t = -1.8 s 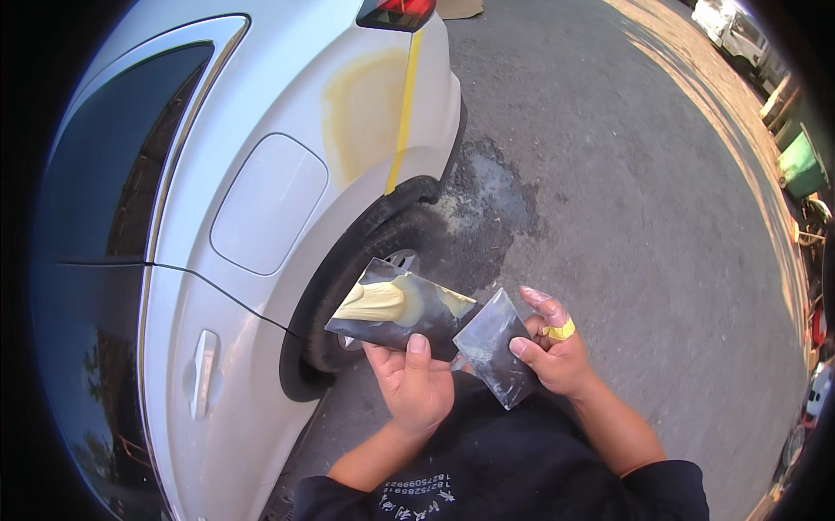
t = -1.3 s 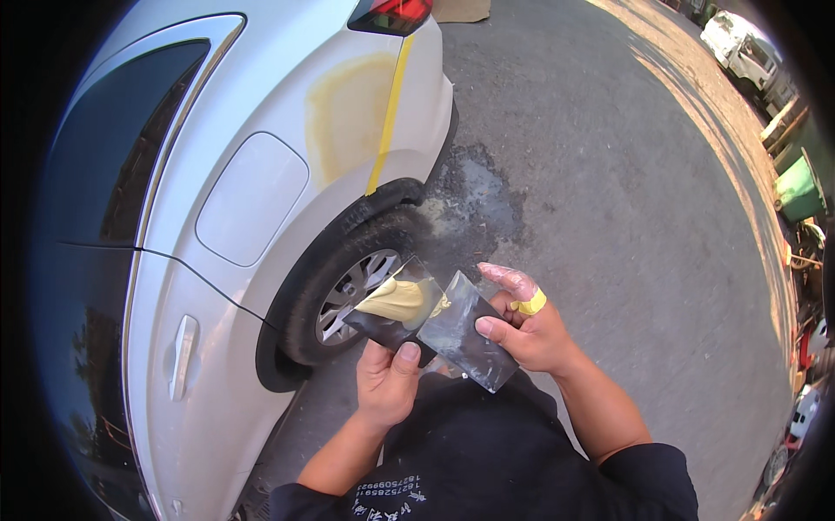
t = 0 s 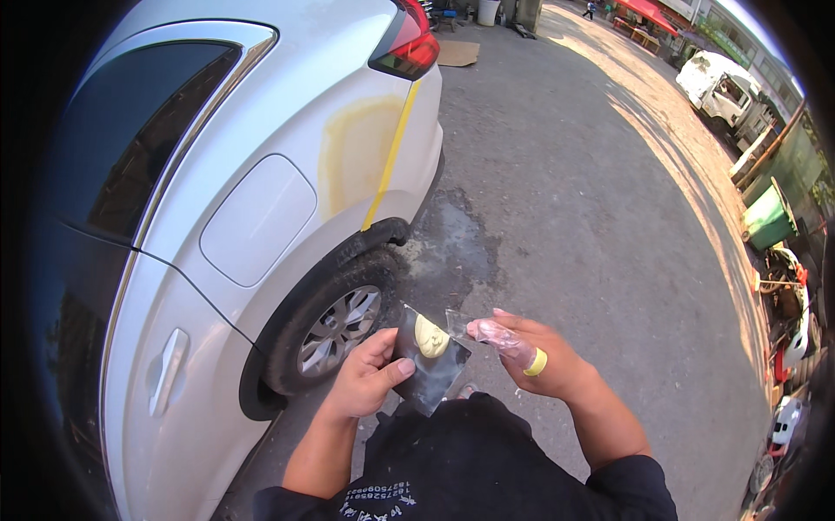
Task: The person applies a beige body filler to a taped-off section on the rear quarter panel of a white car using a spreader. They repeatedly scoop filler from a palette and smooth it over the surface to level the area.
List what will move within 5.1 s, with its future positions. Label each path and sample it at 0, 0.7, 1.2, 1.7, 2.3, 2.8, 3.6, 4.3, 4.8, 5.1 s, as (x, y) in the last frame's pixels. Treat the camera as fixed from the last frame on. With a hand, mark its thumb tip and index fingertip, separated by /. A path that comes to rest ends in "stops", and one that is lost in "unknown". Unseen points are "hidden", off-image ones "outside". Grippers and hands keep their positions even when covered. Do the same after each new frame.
large dark metal filler palette: (428, 361) (416, 326) (400, 297) (242, 235) (218, 163) (218, 175) (215, 174) hidden hidden hidden
small metal filler spreader: (470, 331) (491, 321) (450, 327) (435, 275) (352, 240) (344, 233) (349, 231) (361, 219) (366, 218) (368, 213)
left hand: (411, 367)/(421, 333) (415, 345)/(409, 308) (396, 338)/(384, 301) (233, 249)/(222, 215) (223, 172)/(219, 135) (225, 172)/(220, 135) (221, 173)/(218, 136) (222, 173)/(221, 136) (226, 168)/(237, 147) (230, 168)/(245, 156)
right hand: (506, 356)/(487, 323) (491, 353)/(490, 313) (455, 359)/(452, 320) (453, 282)/(446, 255) (349, 260)/(349, 240) (339, 246)/(338, 232) (345, 243)/(344, 229) (356, 232)/(355, 219) (360, 232)/(361, 217) (363, 229)/(364, 213)

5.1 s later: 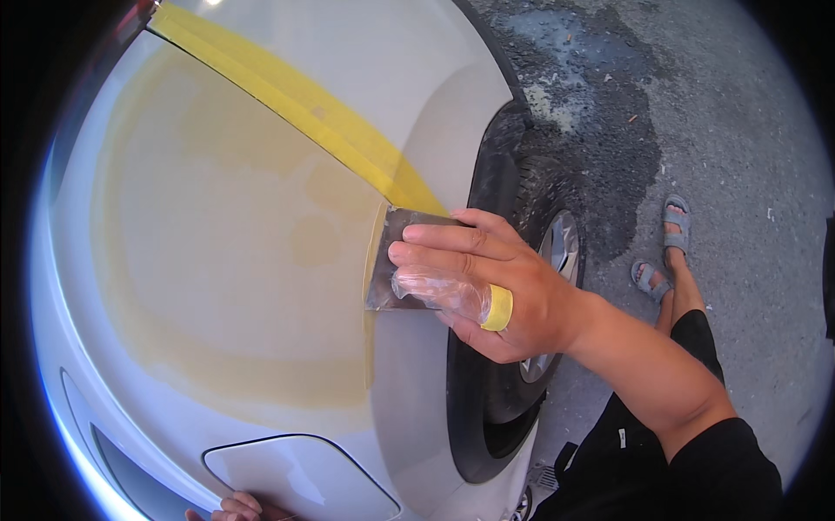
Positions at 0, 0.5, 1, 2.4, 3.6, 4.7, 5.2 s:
large dark metal filler palette: hidden hidden (275, 492) outside (271, 512) stops
small metal filler spreader: (420, 260) (445, 275) outside (423, 382) (429, 241) (419, 222) (447, 219)
left hand: outside/(207, 514) outside/(185, 508) outside/(256, 481) outside/(212, 488) outside/(224, 478) stops
right hand: (448, 303)/(411, 285) (477, 325)/(437, 289) outside (439, 440)/(391, 414) (451, 302)/(411, 269) (443, 283)/(399, 256) (463, 276)/(425, 238)

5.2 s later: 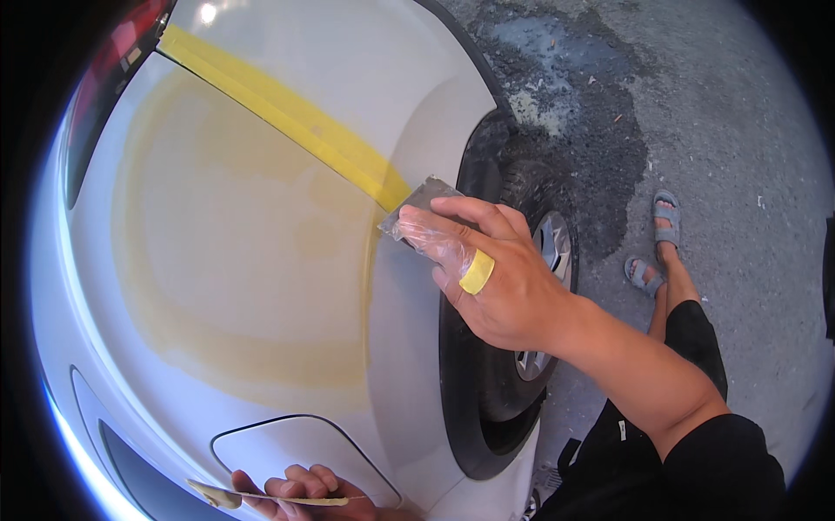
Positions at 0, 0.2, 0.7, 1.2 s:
large dark metal filler palette: (274, 498) (277, 499) (291, 497) (250, 498)
small metal filler spreader: (431, 219) (419, 208) (427, 461) (425, 257)
left hand: (285, 503)/(229, 464) (288, 503)/(231, 465) (308, 501)/(247, 456) (298, 498)/(238, 465)
right hand: (447, 268)/(412, 235) (436, 254)/(400, 220) (470, 487)/(420, 473) (436, 293)/(396, 283)

